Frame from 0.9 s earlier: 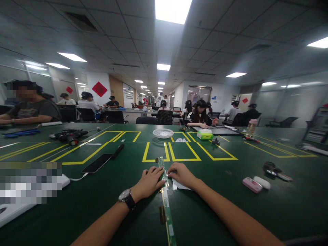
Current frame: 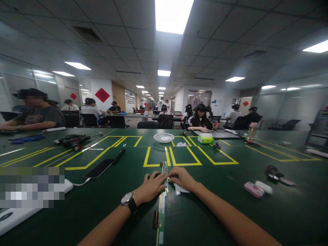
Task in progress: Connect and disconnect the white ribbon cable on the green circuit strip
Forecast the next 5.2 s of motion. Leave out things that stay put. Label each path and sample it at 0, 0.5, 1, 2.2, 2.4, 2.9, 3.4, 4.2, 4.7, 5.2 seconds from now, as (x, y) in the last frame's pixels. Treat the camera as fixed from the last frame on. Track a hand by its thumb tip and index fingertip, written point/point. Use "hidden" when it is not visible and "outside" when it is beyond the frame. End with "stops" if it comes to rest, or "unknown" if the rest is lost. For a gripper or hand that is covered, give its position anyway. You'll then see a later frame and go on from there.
green circuit strip: (162, 198) (166, 191) (193, 161) (181, 163) (161, 179) (149, 198) (149, 202) (155, 202) stops
white ribbon cable: (180, 189) (183, 185) (205, 172) (204, 170) (204, 170) (204, 170) (190, 178) (169, 189) stops
left hand: (166, 186)/(170, 175) (161, 175)/(157, 160) (164, 181)/(165, 165) (169, 184)/(172, 171) (165, 177)/(168, 167) (157, 175)/(160, 171) (152, 181)/(155, 177) (158, 182)/(161, 175) stops
right hand: (169, 181)/(168, 179) (175, 175)/(171, 176) (206, 162)/(205, 163) (182, 167)/(181, 165) (170, 182)/(166, 175) (170, 176)/(168, 175) unknown

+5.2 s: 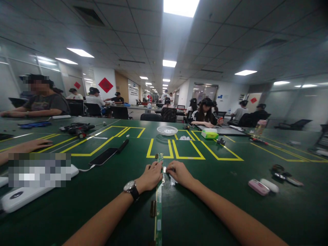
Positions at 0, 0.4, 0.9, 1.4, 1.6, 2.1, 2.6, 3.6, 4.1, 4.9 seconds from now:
green circuit strip: (159, 192) (159, 193) (159, 193) (159, 189) (159, 188) (180, 159) (193, 155) (193, 154) (189, 155) (156, 190)
white ribbon cable: (173, 179) (174, 180) (175, 180) (176, 177) (176, 178) (195, 163) (207, 169) stops
left hand: (162, 174)/(165, 165) (162, 175)/(166, 164) (162, 174)/(166, 164) (162, 174)/(165, 167) (159, 165)/(162, 161) (159, 163)/(162, 158) (162, 168)/(165, 164) (166, 172)/(169, 167) (167, 171)/(171, 167) (162, 172)/(162, 164)
right hand: (169, 171)/(166, 173) (168, 172)/(166, 173) (168, 172)/(165, 175) (171, 168)/(167, 170) (172, 167)/(166, 167) (194, 157)/(191, 156) (205, 157)/(203, 155) (201, 155)/(200, 156) (191, 155)/(192, 154) (185, 158)/(184, 159)

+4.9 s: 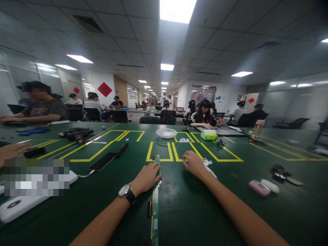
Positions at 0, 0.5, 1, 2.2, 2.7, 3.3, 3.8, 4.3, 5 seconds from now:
green circuit strip: (156, 194) (156, 195) (157, 195) (157, 196) (157, 195) (156, 190) (187, 157) (191, 155) (158, 194)
white ribbon cable: (209, 167) (180, 172) (170, 180) (171, 181) (171, 181) (170, 182) (205, 170) stops
left hand: (162, 175)/(162, 168) (164, 179)/(161, 166) (165, 179)/(161, 166) (165, 179)/(163, 167) (165, 179)/(163, 167) (159, 160)/(158, 153) (162, 165)/(162, 158) (164, 170)/(164, 162) (162, 178)/(165, 168)
right hand: (185, 161)/(184, 161) (180, 168)/(179, 168) (169, 175)/(165, 174) (168, 176)/(161, 174) (169, 176)/(161, 173) (169, 175)/(158, 175) (203, 159)/(200, 157) (200, 160)/(199, 156) (169, 182)/(161, 179)

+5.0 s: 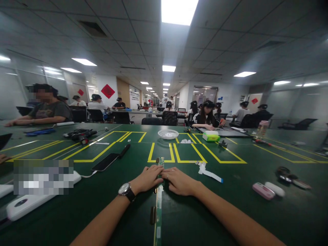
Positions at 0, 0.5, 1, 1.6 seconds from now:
white ribbon cable: (207, 172) (196, 171) (175, 183) (175, 185)
right hand: (170, 183)/(162, 180) (194, 165)/(193, 166) (172, 176)/(170, 175) (170, 176)/(169, 177)

